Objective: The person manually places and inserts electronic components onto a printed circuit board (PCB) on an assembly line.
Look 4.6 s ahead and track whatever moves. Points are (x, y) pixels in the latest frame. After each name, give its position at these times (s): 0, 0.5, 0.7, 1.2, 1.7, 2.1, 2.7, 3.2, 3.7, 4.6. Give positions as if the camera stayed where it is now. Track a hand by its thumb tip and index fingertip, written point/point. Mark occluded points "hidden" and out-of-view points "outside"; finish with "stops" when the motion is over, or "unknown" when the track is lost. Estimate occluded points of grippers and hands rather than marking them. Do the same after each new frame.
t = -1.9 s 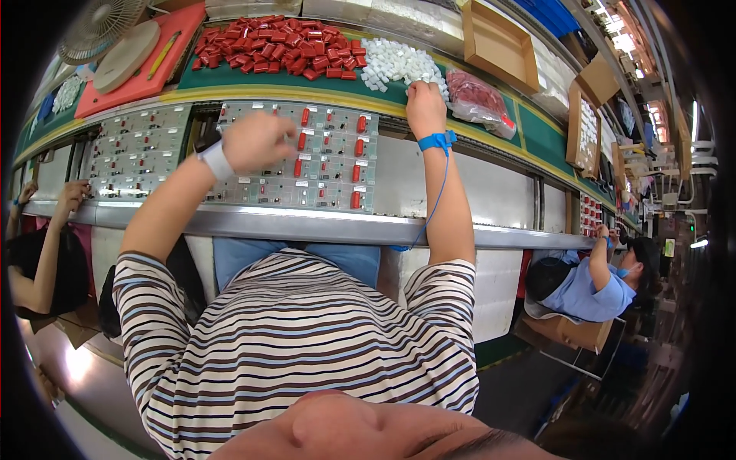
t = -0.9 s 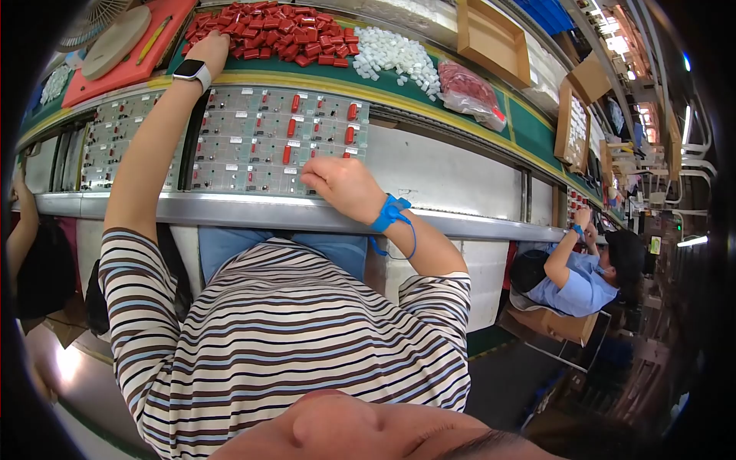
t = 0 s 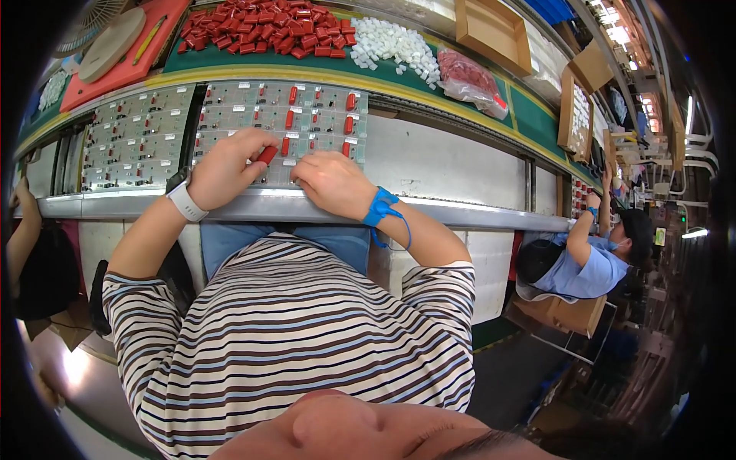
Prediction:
red film capacitor: (267, 155) (277, 174) (276, 173) (273, 174) stops
left hand: (260, 165)/(275, 144) (274, 185)/(278, 166) (274, 186)/(277, 166) (273, 184)/(278, 166) (268, 183)/(276, 167) (268, 188)/(278, 172) (265, 180)/(276, 163) (268, 181)/(276, 165) stops
right hand: (304, 182)/(298, 180) (316, 159)/(313, 149) (349, 91)/(350, 82) (375, 68)/(379, 67) (372, 67)/(376, 66) (372, 67)/(375, 65) (372, 66)/(372, 63) (372, 67)/(371, 62) (376, 69)/(375, 67) (375, 71)/(375, 68)

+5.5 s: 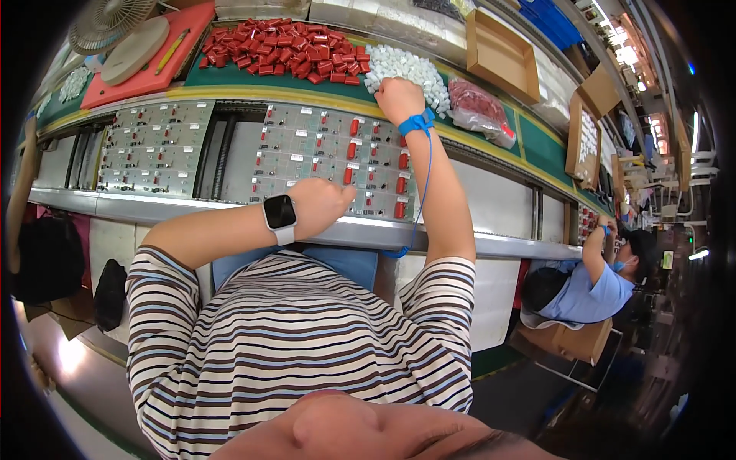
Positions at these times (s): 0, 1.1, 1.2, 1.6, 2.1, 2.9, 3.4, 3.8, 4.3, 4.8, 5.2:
red film capacitor: hidden (287, 76) (290, 80) (306, 115) (312, 117) (317, 118) (323, 118) (329, 118) (334, 120) stops
left hand: (341, 207)/(339, 199) (278, 79)/(287, 65) (281, 85)/(290, 70) (301, 123)/(303, 112) (303, 124)/(307, 111) (307, 124)/(312, 111) (314, 125)/(317, 113) (320, 125)/(323, 112) (327, 127)/(328, 118) (312, 99)/(314, 80) (291, 85)/(293, 62)
right hand: (375, 94)/(382, 92) (324, 127)/(325, 127) (325, 127)/(326, 127) (408, 103)/(409, 99) (415, 106)/(414, 104) (419, 106)/(418, 103) (412, 102)/(409, 100) (407, 101)/(408, 99) (353, 139)/(351, 138) (346, 154)/(341, 154) (349, 157)/(343, 153)

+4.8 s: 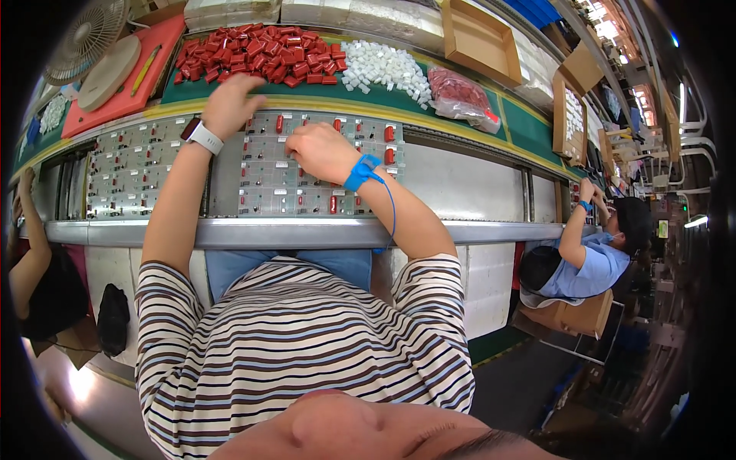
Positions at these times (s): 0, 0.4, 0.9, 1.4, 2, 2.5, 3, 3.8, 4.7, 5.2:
red film capacitor: hidden hidden hidden hidden (267, 132) (271, 148) (273, 147) (276, 147) stops
left hand: (260, 103)/(262, 84) (243, 91)/(243, 69) (241, 87)/(241, 78) (238, 76)/(234, 73) (263, 138)/(271, 121) (267, 157)/(269, 142) (269, 155)/(272, 142) (269, 155)/(272, 142) (278, 157)/(278, 146) (247, 79)/(245, 68)
right hand: (297, 154)/(293, 154) (300, 156)/(294, 153) (395, 97)/(395, 89) (382, 94)/(382, 90) (384, 91)/(385, 89) (382, 88)/(387, 88) (382, 90)/(386, 89) (379, 90)/(382, 89) (305, 163)/(300, 156) (297, 182)/(292, 180)

